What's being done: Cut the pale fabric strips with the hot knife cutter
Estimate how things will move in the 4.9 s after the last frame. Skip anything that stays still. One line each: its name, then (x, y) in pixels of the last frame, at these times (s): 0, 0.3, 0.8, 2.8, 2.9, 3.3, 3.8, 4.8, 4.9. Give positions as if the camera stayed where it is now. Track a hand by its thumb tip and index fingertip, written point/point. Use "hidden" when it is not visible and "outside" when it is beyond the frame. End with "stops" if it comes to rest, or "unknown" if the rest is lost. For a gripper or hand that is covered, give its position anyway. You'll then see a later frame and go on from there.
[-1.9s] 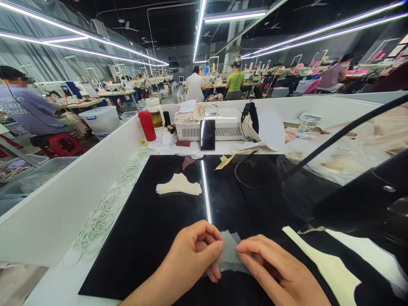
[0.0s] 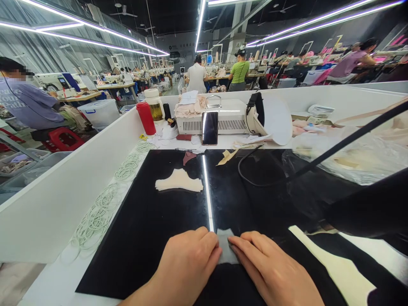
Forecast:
pale grey fabric piece: (226, 248) (226, 248) (226, 248) (239, 260) stops
black hot knife cutter: (376, 208) (376, 208) (376, 208) hidden (398, 196) (342, 189) (350, 189) (325, 191) (321, 189)
left hand: (213, 245)/(212, 254) (213, 247)/(212, 256) (218, 246)/(228, 250) (236, 270)/(234, 260) (234, 268)/(232, 261) (235, 269)/(231, 262) (233, 268)/(229, 263) (233, 267)/(236, 260) (233, 268)/(234, 259)

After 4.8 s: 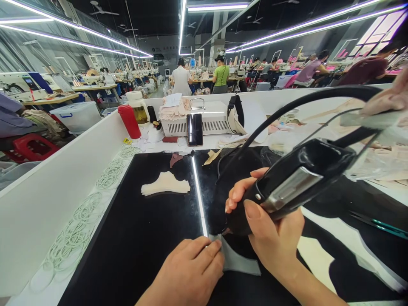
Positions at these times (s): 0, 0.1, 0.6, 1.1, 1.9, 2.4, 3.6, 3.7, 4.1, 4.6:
black hot knife cutter: (290, 183) (287, 181) (290, 181) (280, 181) (266, 181) (369, 204) (356, 209) (354, 207) (357, 206) (360, 217)
left hand: (221, 263)/(224, 256) (221, 264)/(222, 256) (219, 263)/(223, 256) (218, 263)/(221, 257) (220, 265)/(222, 261) (222, 267)/(225, 261) (252, 270)/(248, 267) (253, 271)/(250, 263) (255, 272)/(249, 270) (250, 272)/(249, 272)
right hand: (245, 197)/(256, 178) (242, 198)/(254, 178) (246, 200)/(256, 180) (238, 200)/(248, 180) (229, 196)/(239, 180) (315, 223)/(313, 196) (332, 240)/(323, 211) (330, 238)/(323, 213) (329, 237)/(324, 206) (343, 251)/(328, 220)

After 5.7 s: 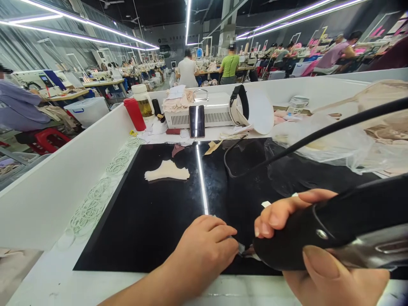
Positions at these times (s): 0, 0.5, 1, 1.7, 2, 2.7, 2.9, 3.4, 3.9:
pale grey fabric piece: (241, 248) (242, 249) (240, 250) (238, 248) (238, 248) (238, 248) (229, 240) (202, 228) (194, 244)
black hot knife cutter: (344, 225) (330, 232) (334, 220) (338, 220) (338, 222) (338, 217) (338, 211) (245, 200) (234, 196)
left hand: (240, 249)/(238, 251) (234, 249)/(233, 254) (231, 249)/(235, 253) (233, 252)/(235, 252) (238, 256)/(236, 253) (237, 251)/(236, 248) (223, 249)/(228, 236) (183, 245)/(185, 237) (185, 250)/(187, 246)
right hand: (298, 235)/(302, 202) (308, 239)/(308, 201) (313, 221)/(322, 193) (301, 220)/(308, 193) (295, 221)/(304, 196) (296, 224)/(299, 195) (305, 215)/(308, 189) (213, 214)/(226, 187) (196, 213)/(212, 188)

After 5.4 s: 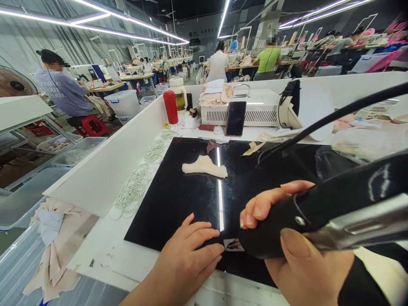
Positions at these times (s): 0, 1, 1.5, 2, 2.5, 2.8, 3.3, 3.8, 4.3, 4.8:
pale grey fabric piece: (229, 244) (229, 244) (253, 239) (254, 238) (245, 239) (245, 239) (245, 239) (245, 239) (248, 234) (254, 238)
black hot knife cutter: (335, 211) (372, 186) (380, 185) (357, 186) (347, 202) (343, 209) (334, 220) (329, 220) (396, 201) (402, 177)
left hand: (218, 252)/(225, 250) (221, 229)/(231, 226) (239, 254)/(257, 226) (242, 272)/(260, 224) (244, 277)/(262, 224) (243, 278)/(261, 223) (243, 279)/(260, 228) (241, 277)/(258, 230) (236, 249)/(227, 245) (249, 258)/(246, 232)
right hand: (274, 217)/(285, 194) (314, 191)/(345, 160) (304, 193)/(332, 168) (296, 196)/(317, 171) (304, 200)/(319, 179) (300, 208)/(316, 184) (291, 219)/(304, 194) (285, 220)/(300, 195) (340, 194)/(362, 174) (319, 184)/(342, 168)

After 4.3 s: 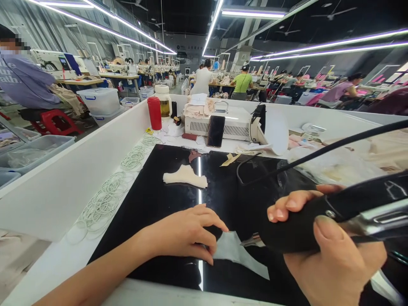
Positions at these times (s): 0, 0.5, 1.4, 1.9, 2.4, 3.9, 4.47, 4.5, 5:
pale grey fabric piece: (229, 247) (235, 252) (235, 255) (235, 255) (235, 255) (220, 237) stops
black hot knife cutter: (344, 215) (345, 194) (330, 195) (346, 197) (337, 204) (334, 195) (329, 196) (329, 196) (335, 207)
left hand: (217, 265)/(209, 261) (230, 273)/(227, 244) (226, 270)/(230, 246) (223, 264)/(230, 245) (215, 249)/(230, 245) (228, 276)/(231, 231) stops
right hand: (307, 209)/(319, 190) (290, 199)/(305, 184) (276, 199)/(289, 186) (289, 201)/(301, 187) (288, 203)/(299, 191) (281, 199)/(297, 185) (274, 202)/(289, 187) (273, 201)/(288, 187) (276, 212)/(292, 196)

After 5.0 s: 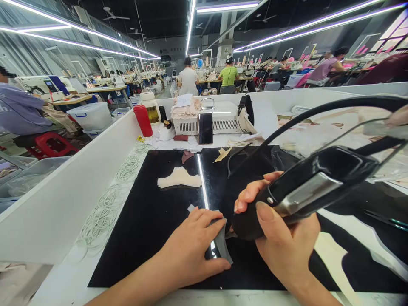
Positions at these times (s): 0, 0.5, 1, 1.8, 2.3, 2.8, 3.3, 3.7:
pale grey fabric piece: (219, 235) (219, 235) (219, 235) (220, 227) (226, 240) (226, 240) (229, 236) (230, 236)
black hot knife cutter: (304, 187) (318, 192) (319, 195) (330, 188) (315, 189) (307, 207) (313, 197) (313, 210)
left hand: (229, 273)/(229, 224) (227, 268)/(228, 220) (228, 268)/(228, 220) (215, 232)/(219, 237) (224, 253)/(231, 240) (224, 255)/(231, 240) (220, 264)/(231, 245) (223, 279)/(233, 247)
right hand: (255, 200)/(269, 183) (270, 211)/(277, 187) (267, 208)/(275, 186) (285, 194)/(300, 180) (262, 201)/(276, 181) (267, 217)/(276, 192) (264, 205)/(280, 187) (271, 221)/(279, 196)

